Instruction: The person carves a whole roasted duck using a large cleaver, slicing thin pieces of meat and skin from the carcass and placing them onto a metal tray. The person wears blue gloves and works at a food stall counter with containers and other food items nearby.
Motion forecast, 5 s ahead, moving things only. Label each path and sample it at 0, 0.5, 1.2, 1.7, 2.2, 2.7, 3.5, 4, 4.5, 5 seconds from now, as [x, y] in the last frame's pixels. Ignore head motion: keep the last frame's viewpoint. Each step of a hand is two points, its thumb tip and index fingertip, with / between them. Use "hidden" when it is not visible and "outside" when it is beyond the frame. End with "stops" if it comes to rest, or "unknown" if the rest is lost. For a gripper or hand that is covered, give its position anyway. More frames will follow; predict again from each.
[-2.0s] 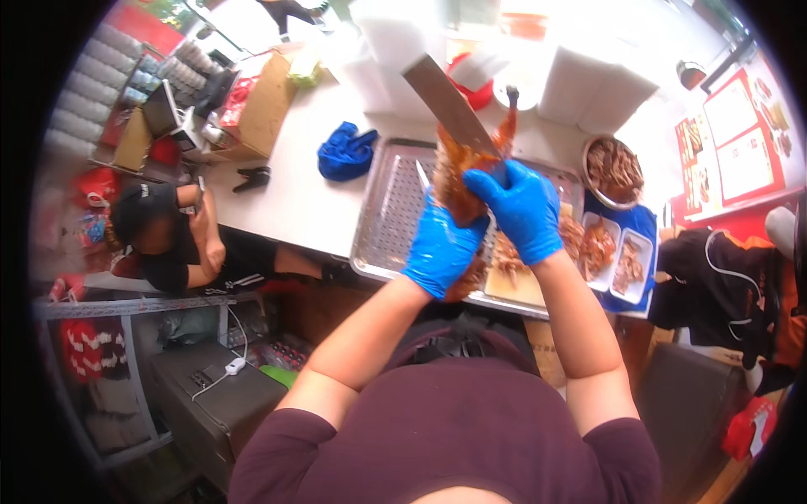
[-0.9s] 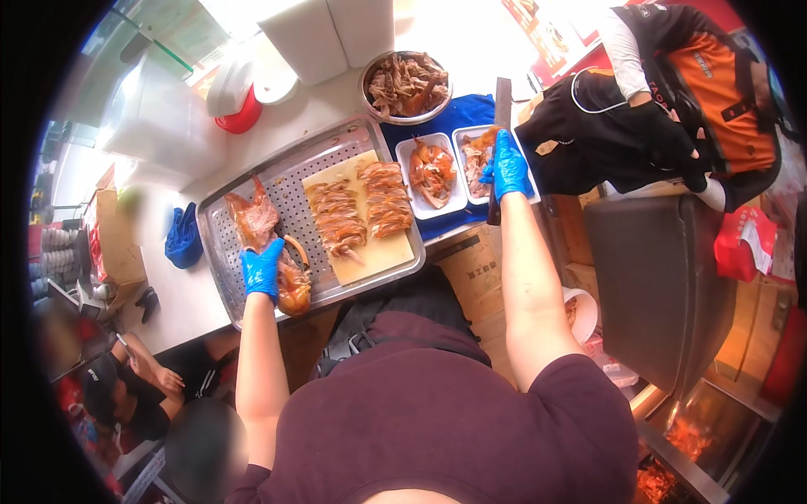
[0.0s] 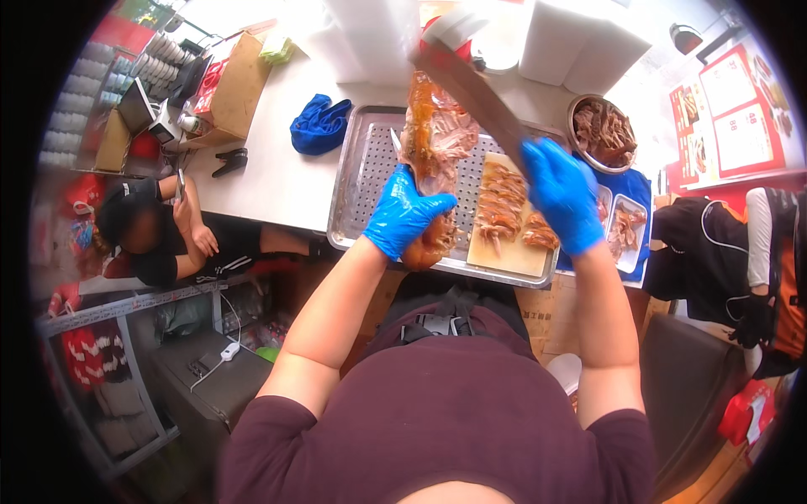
large cleaver: [477, 101] [392, 132] [612, 134] [644, 221] [476, 100] [398, 114] [607, 143] [639, 220] [561, 147] [357, 88]
roasted duck carcass: [432, 164] [420, 148] [434, 164] [428, 173] [456, 174] [423, 176] [398, 181] [408, 187] [409, 175] [414, 195]
slice of duck skin: hidden [418, 148] [624, 189] hidden hidden hidden hidden hidden hidden hidden
left hand: [451, 198]/[434, 161] [436, 196]/[409, 146] [449, 198]/[439, 166] [442, 198]/[436, 163] [476, 210]/[466, 164] [449, 212]/[444, 174] [410, 212]/[410, 177] [417, 206]/[397, 182] [417, 169]/[410, 148] [420, 193]/[432, 155]
right hand: [530, 156]/[531, 156] [448, 161]/[470, 169] [614, 192]/[601, 209] [630, 243]/[641, 249] [537, 153]/[540, 165] [449, 165]/[467, 161] [592, 199]/[597, 207] [624, 245]/[633, 256] [576, 206]/[574, 202] [436, 118]/[444, 121]

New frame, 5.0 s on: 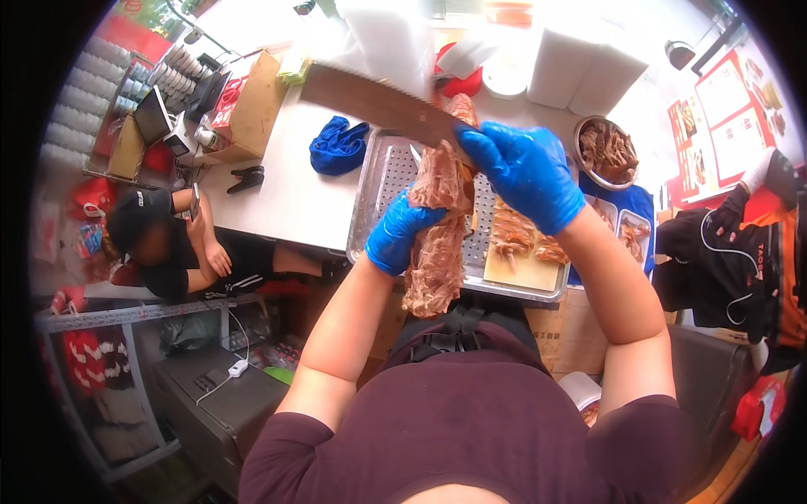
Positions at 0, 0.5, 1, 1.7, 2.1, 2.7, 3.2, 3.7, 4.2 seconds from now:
large cleaver: [388, 110] [431, 111] [644, 231] [462, 126] [419, 151] [459, 116] [454, 197] stops
roasted duck carcass: [439, 212] [433, 222] [399, 193] [453, 216] [425, 214] [384, 184] [400, 193] [438, 203] [411, 185]
duck drumstick: hidden hidden hidden hidden hidden hidden [419, 150] [464, 186] [471, 187]
slice of duck meat: hidden [470, 155] [630, 248] hidden hidden hidden hidden hidden hidden
left hand: [447, 208]/[454, 175] [436, 183]/[435, 164] [412, 180]/[407, 162] [471, 213]/[464, 170] [440, 211]/[444, 173] [389, 173]/[383, 145] [409, 200]/[385, 170] [451, 185]/[439, 179] [421, 166]/[410, 143]
right hand: [463, 139]/[467, 142] [456, 172]/[486, 181] [641, 259]/[638, 268] [528, 167]/[531, 187] [490, 169]/[506, 182] [492, 182]/[487, 160] [419, 129]/[427, 126] [478, 182]/[474, 181] [471, 192]/[473, 192]

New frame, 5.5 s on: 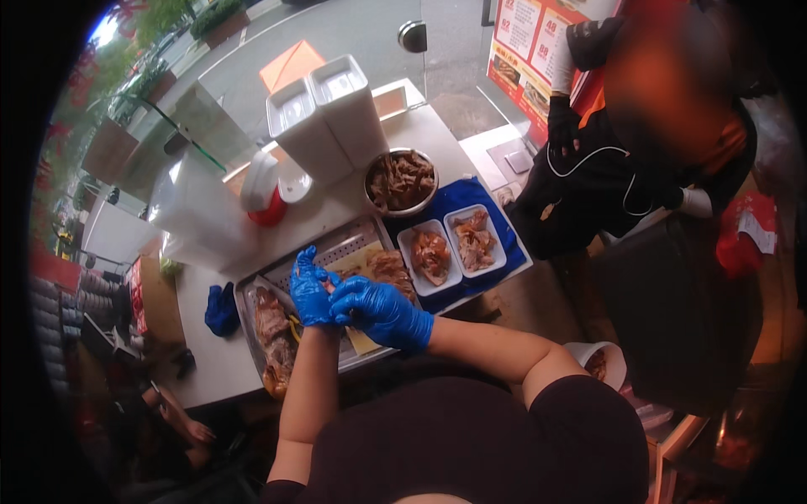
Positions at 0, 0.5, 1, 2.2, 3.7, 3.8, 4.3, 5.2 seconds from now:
roasted duck carcass: [274, 340] [274, 340] [274, 340] [277, 338] [256, 331] [261, 331] [255, 315] [266, 322]
duck drumstick: [330, 286] [446, 193] [463, 197] [389, 182] hidden hidden hidden hidden
left hand: [306, 258]/[313, 249] [360, 245]/[374, 252] [432, 262]/[430, 264] [294, 348]/[269, 341] [265, 332]/[257, 311] [272, 333]/[264, 312] [265, 311]/[265, 302] [285, 319]/[273, 320]
right hand: [343, 319]/[336, 314] [473, 188]/[460, 194] [487, 186]/[476, 186] [387, 191]/[384, 177] [259, 318]/[256, 298] [260, 322]/[261, 301] [255, 320]/[262, 304] [289, 335]/[296, 328]

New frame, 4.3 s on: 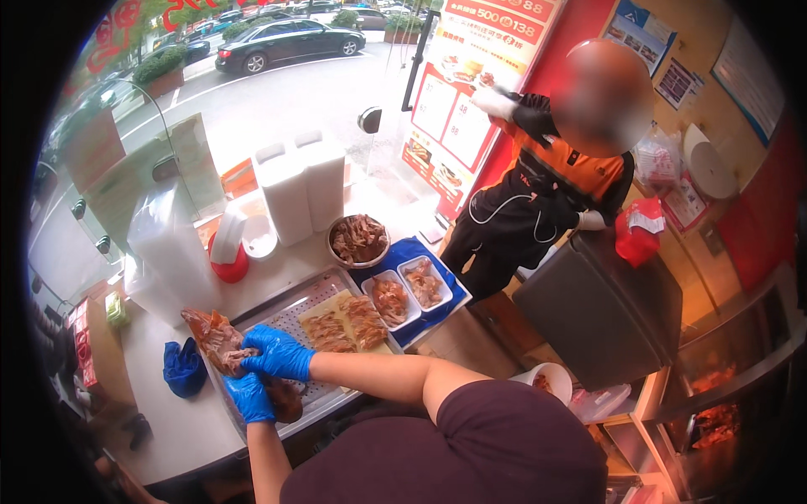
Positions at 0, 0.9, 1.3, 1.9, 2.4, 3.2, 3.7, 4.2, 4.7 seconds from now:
roasted duck carcass: [240, 360] [236, 379] [249, 386] [248, 396] stops
duck thigh bone with meat: hidden [270, 379] [278, 356] [365, 304] [424, 315] [420, 294] [437, 281] [422, 293] [411, 254]
left hand: [245, 359]/[240, 353] [255, 375]/[240, 380] [275, 384]/[231, 374] [366, 319]/[359, 305] [421, 322]/[415, 317] [417, 301]/[412, 299] [408, 319]/[392, 305] [411, 294]/[404, 290] [394, 304]/[385, 302]
right hand: [242, 364]/[246, 348] [274, 382]/[277, 377] [274, 351]/[273, 358] [361, 312]/[358, 299] [419, 317]/[421, 311] [425, 289]/[423, 288] [430, 284]/[430, 278] [420, 297]/[419, 287] [413, 253]/[412, 249]

